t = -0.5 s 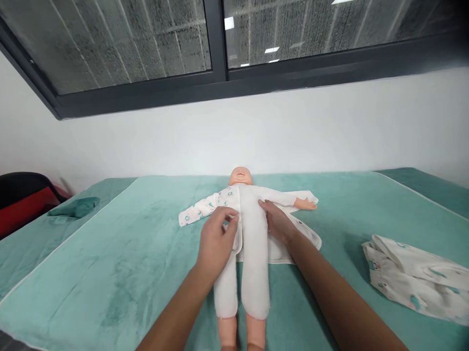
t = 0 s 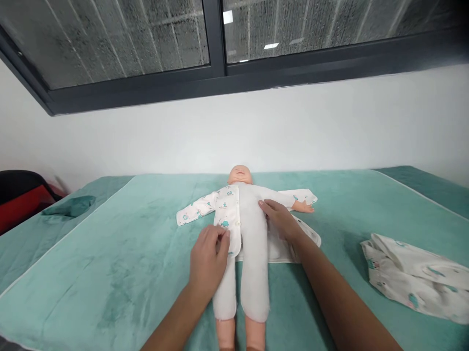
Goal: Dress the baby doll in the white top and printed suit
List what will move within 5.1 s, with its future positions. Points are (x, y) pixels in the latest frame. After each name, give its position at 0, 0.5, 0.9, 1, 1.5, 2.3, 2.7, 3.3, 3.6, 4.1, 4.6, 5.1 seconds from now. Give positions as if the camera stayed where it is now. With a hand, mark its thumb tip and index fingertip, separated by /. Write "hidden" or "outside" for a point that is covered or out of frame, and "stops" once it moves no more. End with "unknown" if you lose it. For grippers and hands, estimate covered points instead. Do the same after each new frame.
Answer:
baby doll: (244, 222) (246, 205) (241, 226) (238, 228) (234, 236) (236, 230) stops
white printed baby top: (270, 232) (275, 231) (265, 229) (263, 230) (259, 226) (249, 217) (240, 218) (244, 217) (243, 217) (236, 216) stops
left hand: (226, 234)/(227, 242) (278, 202)/(282, 199) (262, 188)/(269, 183) (259, 189)/(266, 187) (258, 194)/(260, 190) (244, 185)/(245, 184) (221, 205)/(226, 199) (182, 208)/(186, 197) (176, 210)/(178, 202) (176, 225)/(181, 209) (179, 235)/(186, 222) (182, 240)/(189, 230)
right hand: (261, 204)/(261, 213) (314, 195)/(313, 190) (294, 199)/(295, 199) (279, 206)/(285, 206) unknown

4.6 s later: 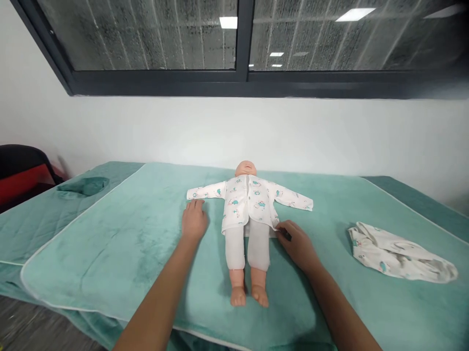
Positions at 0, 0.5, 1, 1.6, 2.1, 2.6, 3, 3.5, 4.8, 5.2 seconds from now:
baby doll: (247, 214) (247, 214) (247, 214) (247, 214) (247, 214) (246, 209) (246, 200) (246, 198) (241, 196) (241, 196)
white printed baby top: (248, 201) (248, 201) (248, 201) (248, 201) (248, 201) (246, 194) (246, 186) (249, 189) stops
white printed baby pants: (399, 254) (399, 254) (389, 247) (334, 236) (282, 245) (275, 228) (270, 214) (276, 217) (236, 257) (251, 279)
left hand: (199, 213)/(204, 203) (201, 217)/(206, 210) (223, 233)/(224, 222) (220, 230)/(220, 228) (219, 226)/(216, 218) (238, 203)/(234, 191) (237, 190)/(234, 182) (230, 203)/(228, 200) (224, 220)/(226, 204) (259, 261)/(260, 247)
right hand: (279, 234)/(276, 232) (298, 246)/(297, 239) (371, 259)/(389, 242) (353, 236)/(341, 228) (283, 233)/(283, 223) (267, 199)/(262, 194) (267, 189)/(262, 188) (284, 203)/(284, 195) (268, 245)/(281, 249) (300, 236)/(304, 256)

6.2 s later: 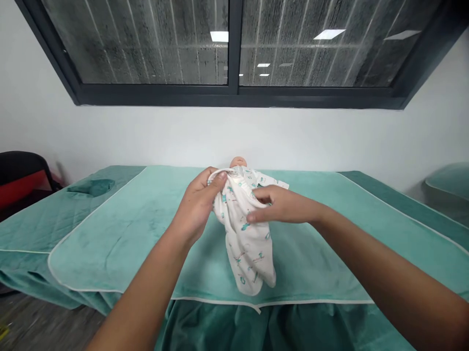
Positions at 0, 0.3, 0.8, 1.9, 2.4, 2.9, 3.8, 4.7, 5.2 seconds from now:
baby doll: (239, 168) (239, 168) (239, 168) (239, 168) (252, 190) (250, 191) (245, 188) stops
white printed baby pants: (245, 229) (238, 240) (238, 244) (236, 253) (243, 248) (241, 245) (238, 220) (239, 212) (240, 211)
left hand: (232, 175)/(233, 184) (258, 205)/(258, 220) (241, 200)/(243, 195) (244, 224)/(242, 224) (257, 225)/(261, 219) (252, 217)/(254, 215) (239, 195)/(239, 195) (237, 195)/(239, 196) (236, 191)/(237, 195)
right hand: (245, 211)/(249, 215) (256, 182)/(255, 189) (249, 229)/(237, 226) (257, 229)/(253, 228) (263, 221)/(259, 215) (264, 219)/(261, 218) (259, 201)/(258, 197) (241, 189)/(243, 190) (242, 192)/(238, 191)

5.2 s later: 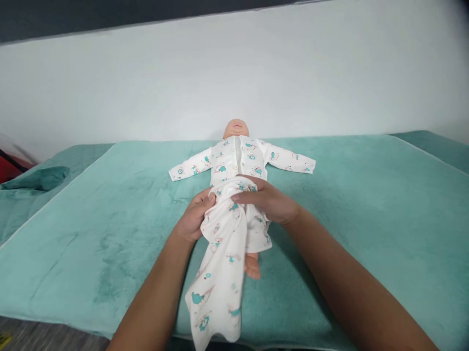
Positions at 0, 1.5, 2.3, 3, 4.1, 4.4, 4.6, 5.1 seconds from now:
white printed baby pants: (229, 240) (245, 267) (252, 284) (248, 275) (239, 266) (234, 263) (231, 259) (233, 251)
left hand: (220, 197)/(227, 198) (226, 249)/(225, 234) (229, 281)/(223, 261) (224, 263)/(228, 250) (229, 271)/(217, 248) (213, 246)/(204, 238) (205, 237)/(201, 228) (203, 240)/(202, 234)
right hand: (232, 200)/(226, 195) (232, 228)/(240, 231) (241, 244)/(238, 242) (240, 228)/(235, 227) (238, 241)/(232, 231) unknown

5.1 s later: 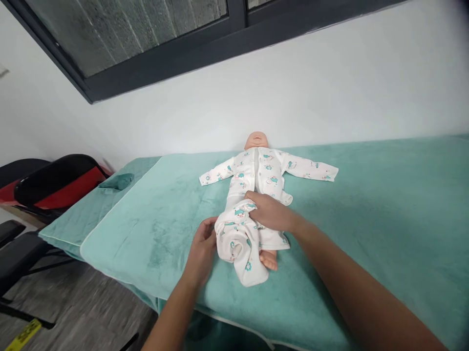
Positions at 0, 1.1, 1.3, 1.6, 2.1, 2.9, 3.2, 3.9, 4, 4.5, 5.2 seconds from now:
white printed baby top: (257, 171) (257, 171) (257, 171) (257, 171) (257, 171) (257, 171) (257, 171) (257, 171) (257, 171) (255, 171) (281, 170)
white printed baby pants: (244, 239) (241, 242) (241, 244) (241, 242) (241, 237) (246, 236) (248, 227) (249, 223) (248, 224) (251, 228) (251, 228)
left hand: (221, 226)/(221, 224) (219, 217)/(219, 227) (217, 223)/(216, 238) (227, 252)/(234, 263) (225, 226)/(225, 233) (233, 237)/(227, 253) (225, 216)/(223, 228) (237, 244)/(231, 226) (234, 240)/(228, 224) (247, 198)/(243, 183) (205, 184)/(203, 185)

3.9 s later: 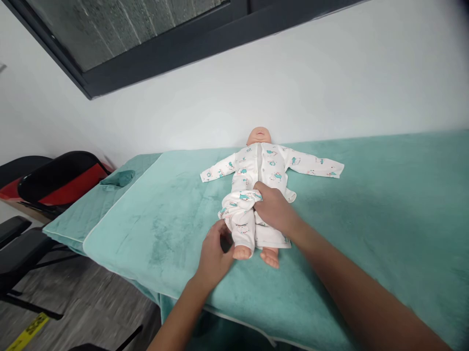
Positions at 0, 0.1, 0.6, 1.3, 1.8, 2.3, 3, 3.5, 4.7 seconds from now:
white printed baby top: (259, 167) (259, 167) (257, 167) (285, 166) stops
white printed baby pants: (251, 220) (249, 221) (252, 225) (252, 225) (252, 227) (252, 230) (257, 228) (258, 229) (259, 222)
left hand: (239, 242)/(232, 224) (235, 237)/(230, 222) (249, 195)/(245, 179) (206, 180)/(204, 181) (235, 204)/(235, 202) (232, 214)/(233, 221) (236, 220)/(243, 220) (240, 227)/(248, 216) (246, 200)/(245, 201)
right hand: (260, 204)/(258, 201) (258, 206)/(256, 203) (261, 189)/(268, 187) (324, 160)/(326, 166) (274, 203)/(276, 205) (274, 212)/(282, 210) (272, 192)/(270, 186) (267, 195)/(263, 172) (269, 190)/(272, 165)

